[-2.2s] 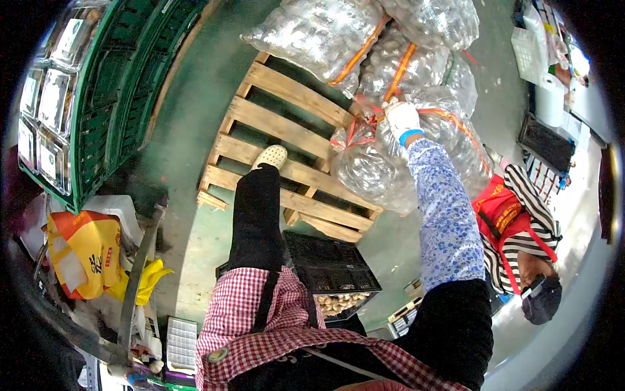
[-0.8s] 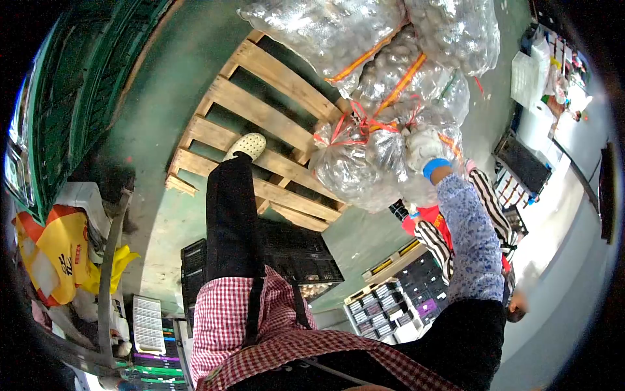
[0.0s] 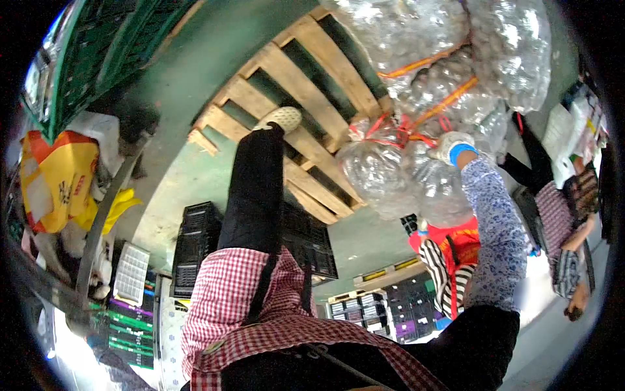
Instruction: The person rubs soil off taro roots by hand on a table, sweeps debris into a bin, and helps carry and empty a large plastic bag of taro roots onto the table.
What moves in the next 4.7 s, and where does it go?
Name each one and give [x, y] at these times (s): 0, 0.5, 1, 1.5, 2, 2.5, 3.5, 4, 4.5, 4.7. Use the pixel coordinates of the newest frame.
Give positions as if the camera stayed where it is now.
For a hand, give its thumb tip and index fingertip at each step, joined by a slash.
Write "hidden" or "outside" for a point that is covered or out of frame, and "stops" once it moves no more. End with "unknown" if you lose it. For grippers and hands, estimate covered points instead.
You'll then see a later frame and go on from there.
large clear plastic bag of taro with orange stripe: [437, 181] [434, 175] [431, 228] [371, 309] [333, 321] [269, 357] [187, 374] [154, 350] [144, 365] [142, 367]
left hand: [71, 290]/[57, 292] [71, 312]/[64, 309] [61, 290]/[49, 275] [75, 342]/[73, 338] [107, 361]/[86, 358] [104, 346]/[85, 350] [96, 357]/[97, 351] [140, 287]/[148, 287] [139, 333]/[145, 335] [140, 339]/[144, 341]
right hand: [433, 153]/[443, 148] [441, 144]/[448, 140] [388, 215]/[391, 211] [315, 288]/[321, 283] [281, 289]/[285, 281] [221, 318]/[224, 309] [165, 331]/[164, 324] [138, 340]/[140, 336] [148, 355]/[149, 352] [149, 366]/[149, 364]

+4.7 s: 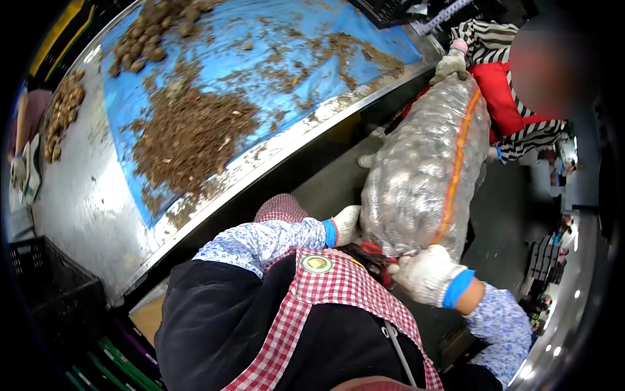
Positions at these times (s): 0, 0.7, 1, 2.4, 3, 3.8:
large clear plastic bag of taro with orange stripe: [428, 171] [252, 90] [221, 90] [189, 23] [190, 19] [204, 16]
left hand: [370, 208]/[381, 211] [136, 157]/[156, 152] [139, 146]/[158, 139] [102, 83]/[116, 76] [99, 59]/[121, 59] [108, 93]/[116, 93]
right hand: [405, 277]/[402, 270] [122, 220]/[125, 207] [87, 113]/[93, 106] [124, 24]/[119, 8] outside [205, 64]/[215, 63]

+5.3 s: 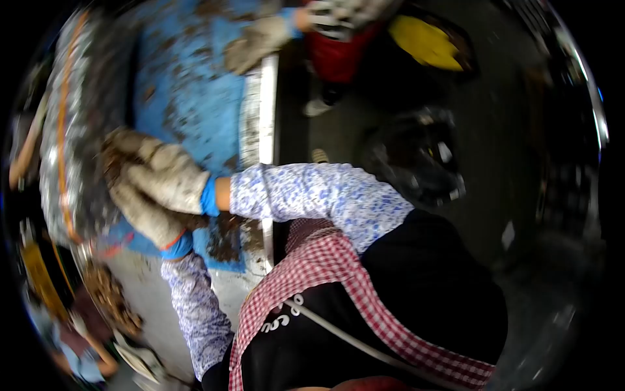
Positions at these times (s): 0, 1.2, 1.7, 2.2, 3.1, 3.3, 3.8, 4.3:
pile of brown soil debris: [117, 159] [390, 142] [378, 161] stops
clear plastic bin liner: [415, 156] [415, 156] [411, 164] [424, 155] [445, 174] stops
left hand: [134, 181]/[130, 164] [416, 139]/[410, 133] [365, 150]/[364, 144] [388, 148]/[389, 149] [242, 264]/[211, 257] [208, 304]/[183, 304] [238, 304]/[219, 293] [132, 255]/[130, 254]
right hand: [141, 169]/[133, 151] [416, 146]/[415, 143] [399, 188]/[401, 186] [426, 198]/[423, 199] [323, 193]/[308, 178] [204, 179]/[196, 156] [203, 278]/[195, 273] [142, 257]/[143, 245]

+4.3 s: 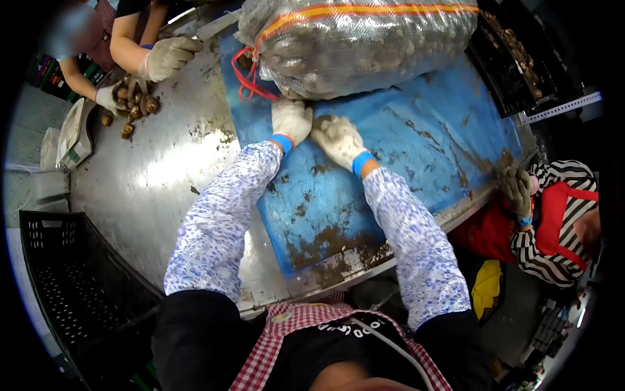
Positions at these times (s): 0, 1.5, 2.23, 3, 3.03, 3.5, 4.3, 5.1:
large clear plastic bag of taro with orange stripe: [356, 44] [356, 44] [356, 44] [356, 44] [356, 44] [356, 44] [356, 44] [379, 28]
left hand: [308, 113]/[304, 106] [335, 264]/[328, 244] [420, 345]/[424, 336] [444, 360]/[447, 356] [444, 361]/[447, 356] [434, 363]/[428, 358] [448, 352]/[446, 346] [272, 104]/[254, 72]
right hand: [320, 133]/[327, 131] [332, 248]/[332, 242] [422, 336]/[420, 329] [413, 355]/[412, 347] [413, 356]/[413, 347] [418, 360]/[416, 352] [424, 362]/[421, 349] [407, 286]/[398, 280]

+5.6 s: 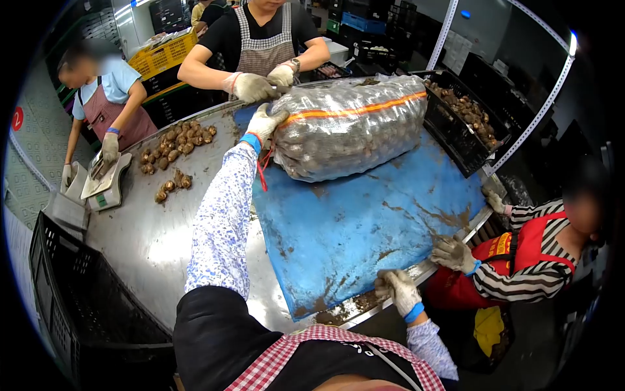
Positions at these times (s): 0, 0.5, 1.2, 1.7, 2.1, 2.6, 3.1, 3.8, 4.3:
left hand: [288, 112]/[273, 106] [277, 109]/[271, 111] [299, 106]/[292, 110] [314, 88]/[315, 95] [339, 94]/[334, 98] [351, 93]/[348, 96] [354, 86]/[351, 89] [355, 88]/[351, 89] [354, 80]/[350, 82]
right hand: [387, 275]/[381, 273] [343, 126]/[358, 105] [341, 137]/[360, 107] [344, 134]/[359, 108] [348, 129]/[359, 106] [379, 118]/[393, 103] [380, 117]/[392, 101] [377, 121]/[390, 104] [378, 114]/[389, 99]

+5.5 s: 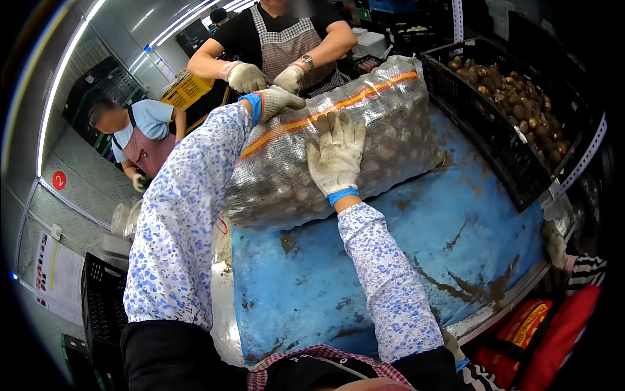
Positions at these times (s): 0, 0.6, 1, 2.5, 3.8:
left hand: [303, 100]/[298, 106] [289, 96]/[290, 97] [284, 94]/[287, 95] [281, 90]/[283, 91] [357, 100]/[354, 104]
right hand: [310, 145]/[325, 117] [310, 149]/[325, 121] [311, 156]/[324, 126] [312, 154]/[323, 125] [318, 161]/[328, 129]

